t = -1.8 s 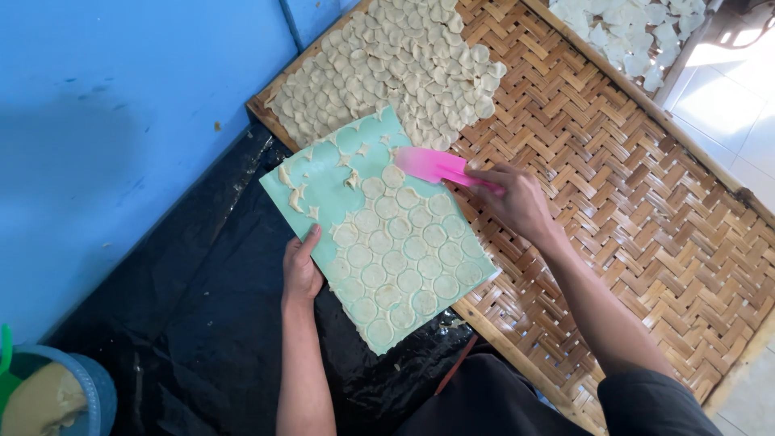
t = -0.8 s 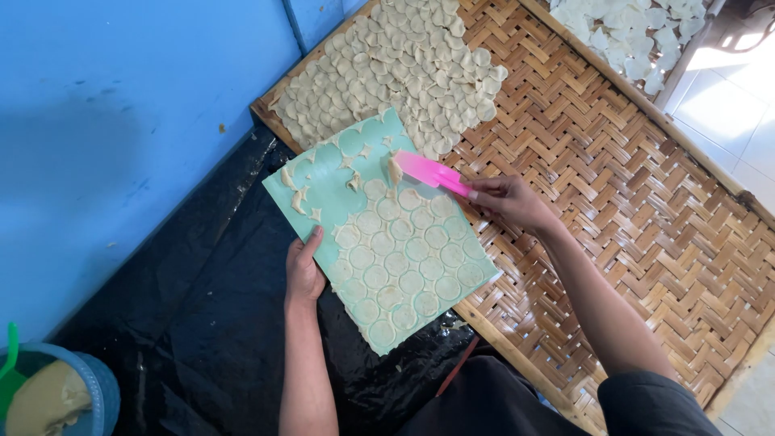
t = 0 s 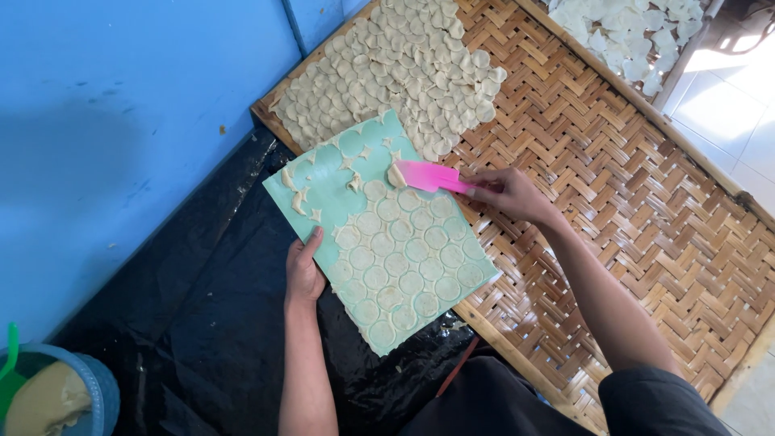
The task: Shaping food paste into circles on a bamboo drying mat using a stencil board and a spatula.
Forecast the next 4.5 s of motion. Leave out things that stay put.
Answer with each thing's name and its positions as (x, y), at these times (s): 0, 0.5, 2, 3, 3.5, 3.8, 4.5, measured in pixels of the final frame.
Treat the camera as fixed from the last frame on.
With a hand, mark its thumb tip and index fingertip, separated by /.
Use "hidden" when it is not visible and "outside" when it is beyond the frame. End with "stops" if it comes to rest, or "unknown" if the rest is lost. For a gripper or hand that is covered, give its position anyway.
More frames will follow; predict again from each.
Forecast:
pink spatula: (438, 178) (437, 177) (465, 88) (430, 188) (419, 193) (413, 190) (508, 65)
paste circle: (396, 177) (400, 161) hidden hidden hidden hidden hidden
paste circle: (375, 190) (375, 190) (375, 190) (375, 190) (375, 187) (369, 180) (475, 37)
right hand: (472, 193)/(464, 178) (473, 195)/(461, 190) (500, 126)/(493, 108) (460, 211)/(456, 196) (453, 211)/(446, 199) (450, 210)/(441, 204) (520, 102)/(523, 87)

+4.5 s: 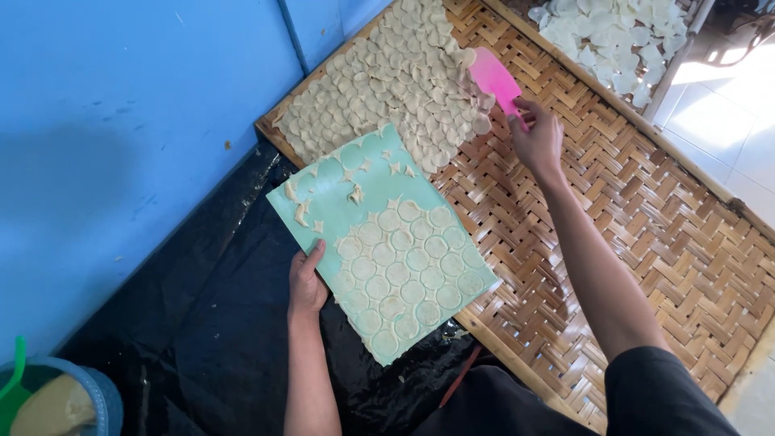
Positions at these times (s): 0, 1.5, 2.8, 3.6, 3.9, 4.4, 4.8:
pink spatula: (499, 82) (444, 202) (452, 216) (522, 95) (518, 82) (528, 78) (518, 83)
paste circle: (409, 210) (409, 210) (410, 209) (491, 73) (486, 68) (496, 61) (488, 73)
right hand: (512, 116)/(515, 102) (478, 232)/(471, 214) (481, 237)/(479, 222) (537, 126)/(539, 114) (536, 112)/(535, 100) (547, 107)/(544, 95) (543, 112)/(539, 96)

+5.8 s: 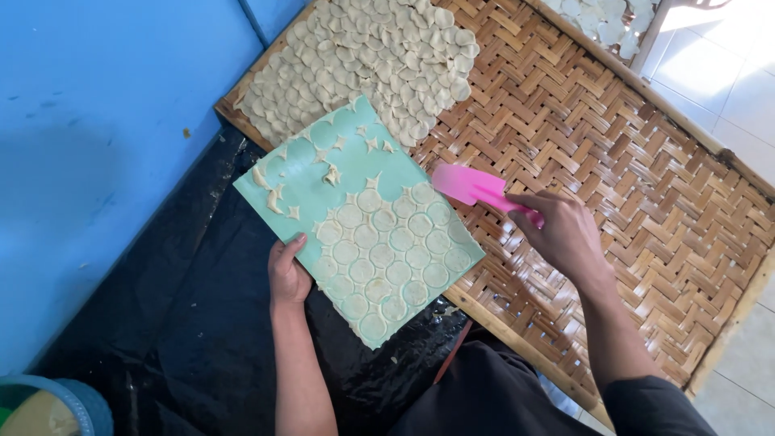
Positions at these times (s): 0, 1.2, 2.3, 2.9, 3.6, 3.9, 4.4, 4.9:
pink spatula: (477, 188) (466, 191) (463, 201) (448, 181) (464, 14) (459, 14) outside (412, 168)
paste circle: (425, 194) (425, 194) (423, 199) (411, 172) outside outside hidden hidden
right hand: (513, 216)/(509, 201) (504, 212)/(496, 193) (504, 219)/(495, 207) (491, 209)/(480, 197) (483, 47)/(486, 35) (477, 37)/(481, 28) (502, 35)/(494, 6) (453, 194)/(445, 176)

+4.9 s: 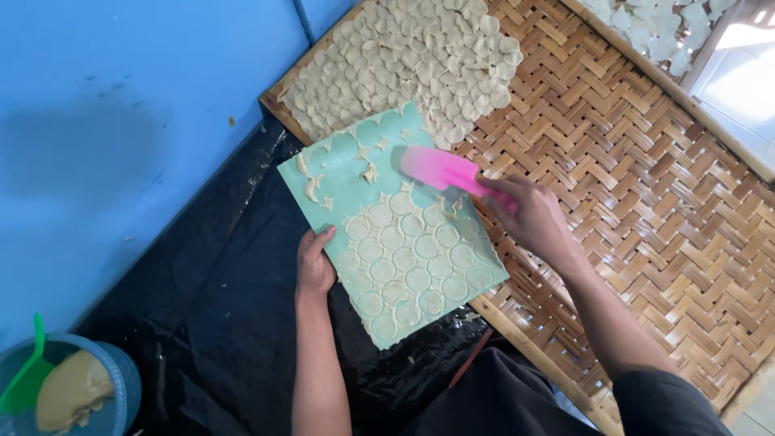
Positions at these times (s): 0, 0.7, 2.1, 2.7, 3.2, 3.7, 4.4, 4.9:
pink spatula: (448, 171) (447, 194) (451, 212) (466, 168) (459, 200) (450, 202) (466, 161) outside
paste circle: (401, 203) (401, 203) (401, 203) (401, 203) (401, 203) (401, 203) (428, 142) outside
right hand: (488, 200)/(481, 180) (492, 222)/(479, 203) (491, 237)/(485, 222) (496, 206)/(494, 190) (496, 227)/(493, 211) (491, 221)/(482, 202) (498, 196)/(492, 189) (533, 24)/(539, 8)

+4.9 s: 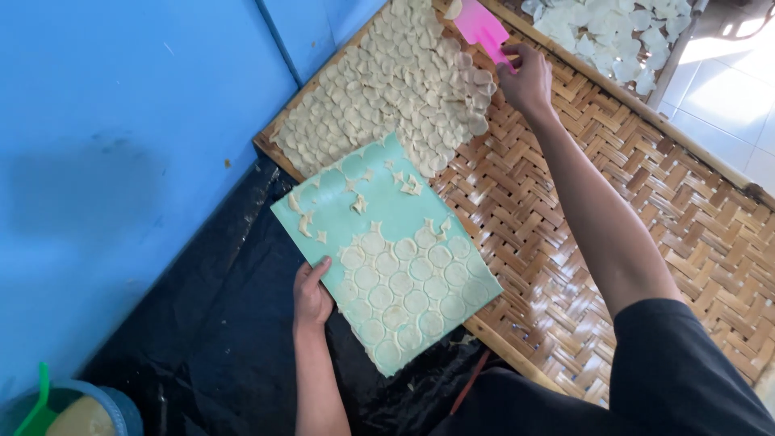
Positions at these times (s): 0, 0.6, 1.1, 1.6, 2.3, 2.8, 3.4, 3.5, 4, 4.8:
green stencil board: (386, 253) (395, 258) (394, 262) (397, 259) (402, 257) (396, 254) (381, 244) (385, 250) stops
pink spatula: (483, 29) outside outside outside outside outside (423, 200) (419, 220) (416, 234) (426, 200)
paste circle: (453, 8) outside outside outside outside outside outside outside hidden hidden
left hand: (325, 260)/(333, 247) (326, 263)/(335, 252) (328, 266)/(336, 253) (330, 262)/(340, 251) (333, 261)/(342, 251) (330, 266)/(337, 251) (319, 253)/(323, 232) (322, 254)/(327, 234) stops
right hand: (502, 63)/(506, 49) (485, 24)/(485, 11) (494, 28)/(490, 11) (499, 28)/(498, 9) (492, 24)/(487, 4) (506, 29)/outside (467, 225)/(454, 203) (461, 244)/(449, 221) (467, 259)/(445, 238) (463, 233)/(452, 210)

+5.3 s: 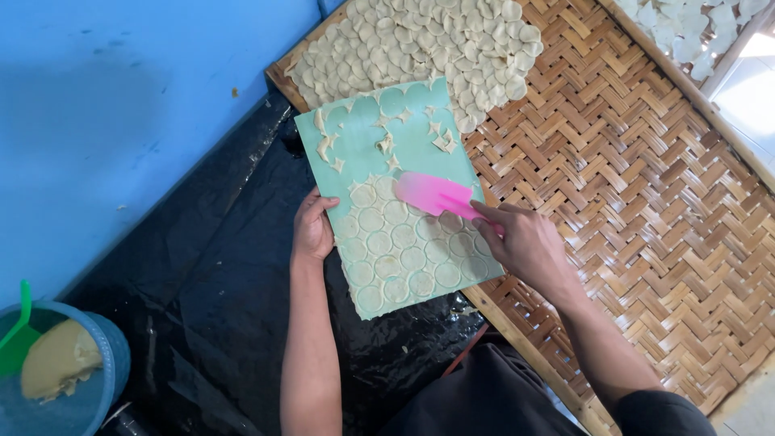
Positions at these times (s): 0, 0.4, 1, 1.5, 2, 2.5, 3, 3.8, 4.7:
pink spatula: (442, 196) (439, 207) (440, 198) (472, 157) (470, 171) (444, 178) (434, 187) (446, 180) (398, 185)
paste circle: (386, 188) (386, 188) (386, 188) (386, 188) (386, 188) (386, 188) (392, 188) (406, 169) (355, 177)
left hand: (334, 201)/(341, 181) (336, 202)/(344, 183) (336, 202)/(345, 181) (335, 205)/(344, 183) (335, 204)/(343, 184) (336, 205)/(344, 184) (338, 204)/(347, 183) (339, 204)/(348, 184) (321, 188)/(342, 174)
right hand: (478, 222)/(475, 204) (474, 233)/(471, 214) (480, 230)/(473, 210) (500, 194)/(501, 174) (500, 203)/(503, 187) (479, 204)/(483, 190) (470, 206)/(468, 191) (484, 209)/(480, 206) (442, 203)/(435, 205)

